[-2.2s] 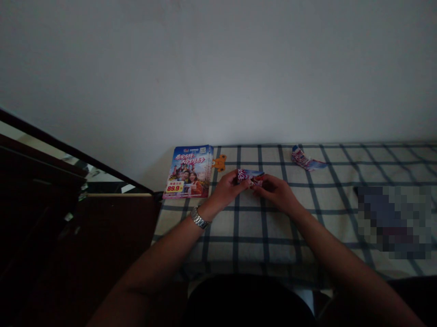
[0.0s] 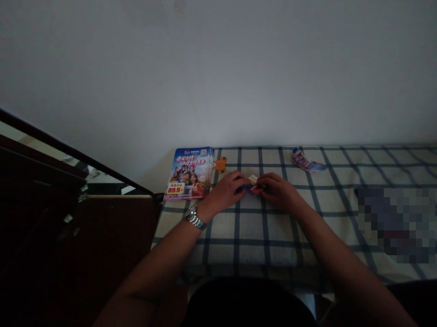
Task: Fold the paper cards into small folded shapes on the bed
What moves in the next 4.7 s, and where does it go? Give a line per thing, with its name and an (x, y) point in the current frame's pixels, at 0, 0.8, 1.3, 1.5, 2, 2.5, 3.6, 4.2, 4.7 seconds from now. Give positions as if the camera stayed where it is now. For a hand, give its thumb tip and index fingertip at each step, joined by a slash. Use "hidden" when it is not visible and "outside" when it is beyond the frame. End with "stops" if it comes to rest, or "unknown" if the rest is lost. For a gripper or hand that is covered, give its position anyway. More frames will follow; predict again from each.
left hand: (245, 190)/(254, 184) (249, 194)/(251, 190) (249, 189)/(249, 187) (250, 188)/(249, 186) (249, 187)/(247, 185) (249, 187)/(248, 186) (252, 185)/(253, 181) stops
right hand: (260, 191)/(255, 186) (259, 194)/(255, 193) (260, 188)/(258, 190) (258, 185)/(258, 186) (257, 184)/(253, 181) (256, 186)/(252, 178) (258, 186)/(259, 180) (257, 185)/(259, 180) (256, 185)/(257, 186)

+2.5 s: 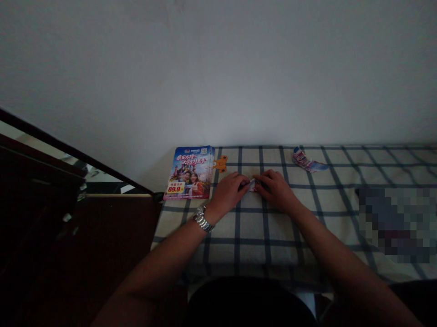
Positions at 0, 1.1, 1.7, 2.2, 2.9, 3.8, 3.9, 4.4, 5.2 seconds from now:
left hand: (250, 187)/(249, 185) (253, 184)/(254, 180) (253, 183)/(252, 183) (255, 186)/(254, 184) (251, 179)/(249, 180) (250, 177)/(252, 177) (250, 177)/(253, 178) (253, 182)/(250, 180) (252, 181)/(251, 183)
right hand: (256, 186)/(252, 178) (259, 185)/(260, 179) (258, 185)/(259, 180) (257, 184)/(257, 186) (263, 180)/(263, 182) stops

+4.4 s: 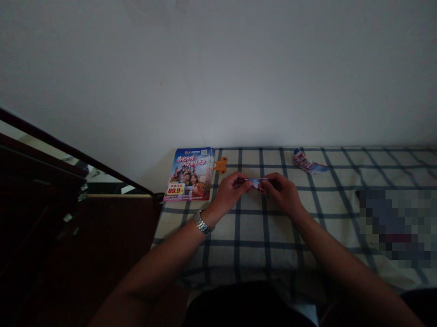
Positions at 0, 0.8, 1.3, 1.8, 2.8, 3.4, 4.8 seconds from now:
left hand: (253, 183)/(250, 181) (251, 182)/(250, 184) (255, 189)/(252, 191) (253, 186)/(248, 188) (251, 182)/(253, 180) (251, 184)/(252, 183) (255, 185)/(253, 185)

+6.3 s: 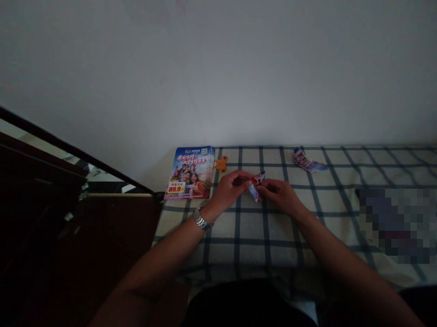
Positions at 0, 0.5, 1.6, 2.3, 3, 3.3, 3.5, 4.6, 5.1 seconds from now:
left hand: (253, 182)/(254, 179) (251, 179)/(250, 175) (256, 184)/(253, 185) (255, 184)/(252, 184) (256, 188)/(254, 189) (255, 186)/(253, 187) (255, 184)/(254, 185) (255, 187)/(254, 187) (251, 182)/(250, 184)
right hand: (257, 188)/(260, 197) (254, 191)/(252, 198) (253, 195)/(259, 205) (254, 191)/(252, 197) (256, 191)/(254, 196) (257, 189)/(255, 193) (259, 187)/(256, 191) (259, 186)/(257, 189) (262, 183)/(258, 186)

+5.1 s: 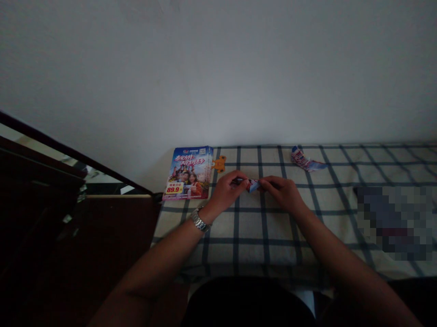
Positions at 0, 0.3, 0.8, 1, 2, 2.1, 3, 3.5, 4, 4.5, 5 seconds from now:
left hand: (249, 181)/(248, 183) (250, 182)/(248, 183) (251, 184)/(248, 182) (249, 182)/(246, 180) (257, 191)/(254, 186) (257, 192)/(254, 185) (254, 186)/(254, 175) (254, 186)/(254, 176) (251, 185)/(254, 176) (246, 184)/(254, 177) (244, 183)/(255, 179)
right hand: (260, 182)/(257, 186) (261, 182)/(257, 186) (261, 181)/(259, 177) (262, 180)/(261, 175) (258, 186)/(255, 182) (258, 186)/(255, 181) (258, 184)/(253, 180) (257, 186)/(252, 180) (257, 187)/(253, 179) stops

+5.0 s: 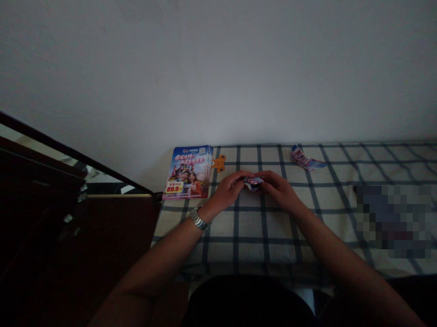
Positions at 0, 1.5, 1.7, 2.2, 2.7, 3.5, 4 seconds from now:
left hand: (244, 182)/(255, 178) (252, 182)/(252, 177) (252, 182)/(253, 181) (251, 181)/(250, 180) (252, 184)/(252, 184) (253, 187)/(253, 187) (254, 183)/(251, 178)
right hand: (260, 182)/(255, 177) (252, 195)/(255, 192) (252, 195)/(255, 192) (251, 193)/(251, 193) (251, 194)/(251, 197) (251, 196)/(251, 200) (254, 190)/(254, 193)

